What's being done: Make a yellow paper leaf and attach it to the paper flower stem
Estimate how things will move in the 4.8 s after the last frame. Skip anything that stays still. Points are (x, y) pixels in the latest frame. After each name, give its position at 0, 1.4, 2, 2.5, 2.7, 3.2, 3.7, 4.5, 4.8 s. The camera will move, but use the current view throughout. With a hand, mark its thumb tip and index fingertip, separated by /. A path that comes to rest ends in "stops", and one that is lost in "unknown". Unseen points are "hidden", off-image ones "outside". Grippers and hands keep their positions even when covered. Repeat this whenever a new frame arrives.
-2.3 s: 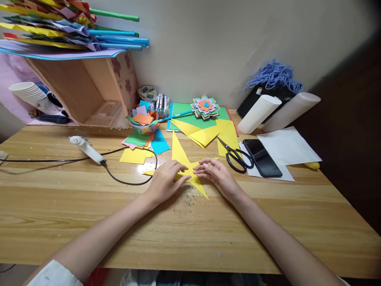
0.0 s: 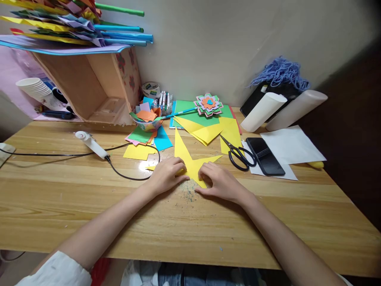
yellow paper triangle: (185, 156) (225, 140) stops
left hand: (190, 178)/(186, 172) (191, 182)/(188, 174) (187, 174)/(188, 171) (189, 178)/(188, 173) (189, 180)/(188, 174) (187, 180)/(188, 173) (188, 180)/(188, 173) (190, 181)/(191, 175) (189, 177)/(192, 177)
right hand: (198, 186)/(201, 180) (195, 179)/(193, 181) (194, 178)/(193, 179) (193, 179)/(193, 179) (194, 179)/(193, 179) (199, 183)/(194, 185) (198, 184)/(194, 186) (197, 179)/(194, 182) (198, 179)/(195, 179)

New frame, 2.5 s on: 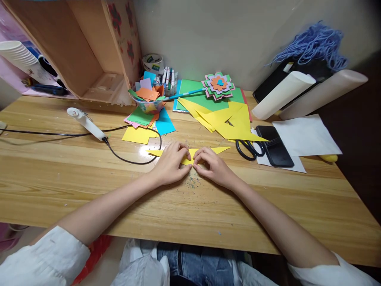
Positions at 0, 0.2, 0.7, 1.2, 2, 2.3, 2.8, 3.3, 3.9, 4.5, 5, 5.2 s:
yellow paper triangle: (191, 156) (192, 156) (192, 156) (193, 156) (193, 156) (195, 156) (196, 162) (196, 169) (200, 163) (200, 165) (199, 168) (200, 170)
left hand: (192, 165)/(191, 160) (191, 166)/(190, 160) (189, 166)/(190, 159) (190, 166)/(190, 160) (192, 168)/(194, 162) (191, 164)/(194, 164) (194, 165)/(196, 167) (196, 165)/(194, 170) (196, 167)/(200, 165) (197, 165)/(201, 165) (196, 166)/(199, 167) (197, 166)/(199, 169)
right hand: (196, 166)/(196, 166) (196, 165)/(196, 165) (202, 170)/(196, 172) (201, 171)/(196, 172) (200, 166)/(196, 168) (201, 166)/(198, 166) (202, 166)/(198, 165) (203, 169)/(196, 168) (205, 166)/(203, 163) (205, 165)/(203, 164) (204, 166)/(203, 166) (204, 167)/(204, 168)

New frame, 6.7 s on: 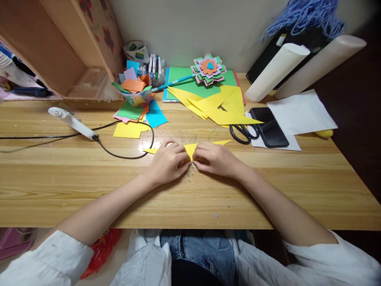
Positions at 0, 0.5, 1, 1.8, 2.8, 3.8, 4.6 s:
yellow paper triangle: (190, 150) (191, 150) (192, 151) (191, 152) (192, 152) (192, 150) (191, 165)
left hand: (190, 161)/(188, 163) (189, 159)/(188, 160) (187, 159)/(186, 160) (185, 159)/(186, 151) (187, 160)/(191, 157) (190, 159)/(190, 159) (193, 157)/(192, 161)

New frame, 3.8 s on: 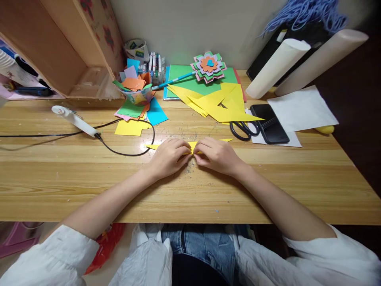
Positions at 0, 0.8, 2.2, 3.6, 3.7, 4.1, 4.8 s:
yellow paper triangle: (192, 147) (192, 161) (193, 152) (190, 145) stops
left hand: (190, 156)/(191, 156) (193, 153)/(192, 157) (191, 152)/(192, 152) (184, 151)/(182, 152) (184, 151)/(182, 152) (191, 153)/(189, 153) (189, 152)/(186, 152)

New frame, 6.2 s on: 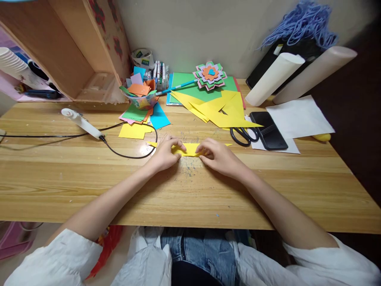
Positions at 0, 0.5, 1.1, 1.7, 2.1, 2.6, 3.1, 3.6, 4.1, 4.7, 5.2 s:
yellow paper triangle: (190, 149) (190, 149) (192, 147) (191, 145) (192, 147) (192, 164) (191, 161) stops
left hand: (178, 154)/(185, 151) (182, 153)/(186, 152) (188, 155)/(188, 155) (188, 155)/(189, 155) (189, 154)/(188, 155) (194, 156)/(192, 160) (186, 155)/(189, 155) (187, 153)/(188, 154) (189, 156)/(188, 156) (183, 153)/(187, 154) (185, 157)/(187, 160)
right hand: (203, 156)/(199, 156) (196, 155)/(196, 159) (197, 154)/(195, 155) (198, 154)/(197, 156) (198, 151)/(197, 153) (202, 156)/(198, 156) (198, 156)/(193, 156) stops

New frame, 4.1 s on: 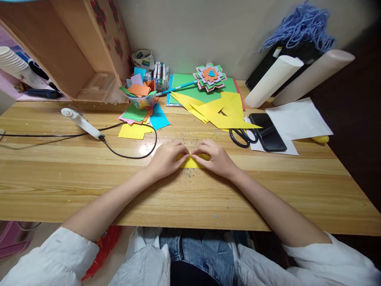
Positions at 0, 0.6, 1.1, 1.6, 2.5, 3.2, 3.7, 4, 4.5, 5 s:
yellow paper triangle: (190, 162) (189, 160) (191, 160) (190, 159) (192, 159) (191, 158) (191, 150) stops
left hand: (188, 156)/(187, 157) (182, 154)/(187, 155) (184, 158)/(186, 160) (181, 167)/(185, 153) (190, 156)/(184, 158) (190, 155)/(189, 157) (185, 153)/(193, 155) (185, 156)/(189, 159) (186, 155)/(183, 156) (180, 153)/(179, 156)
right hand: (195, 155)/(193, 156) (195, 154)/(192, 156) (196, 155)/(196, 159) (201, 157)/(201, 159) (198, 156)/(198, 155) (200, 155)/(198, 157) (198, 154)/(196, 157) (195, 157)/(194, 159) (195, 156)/(197, 157) (197, 156)/(200, 156)

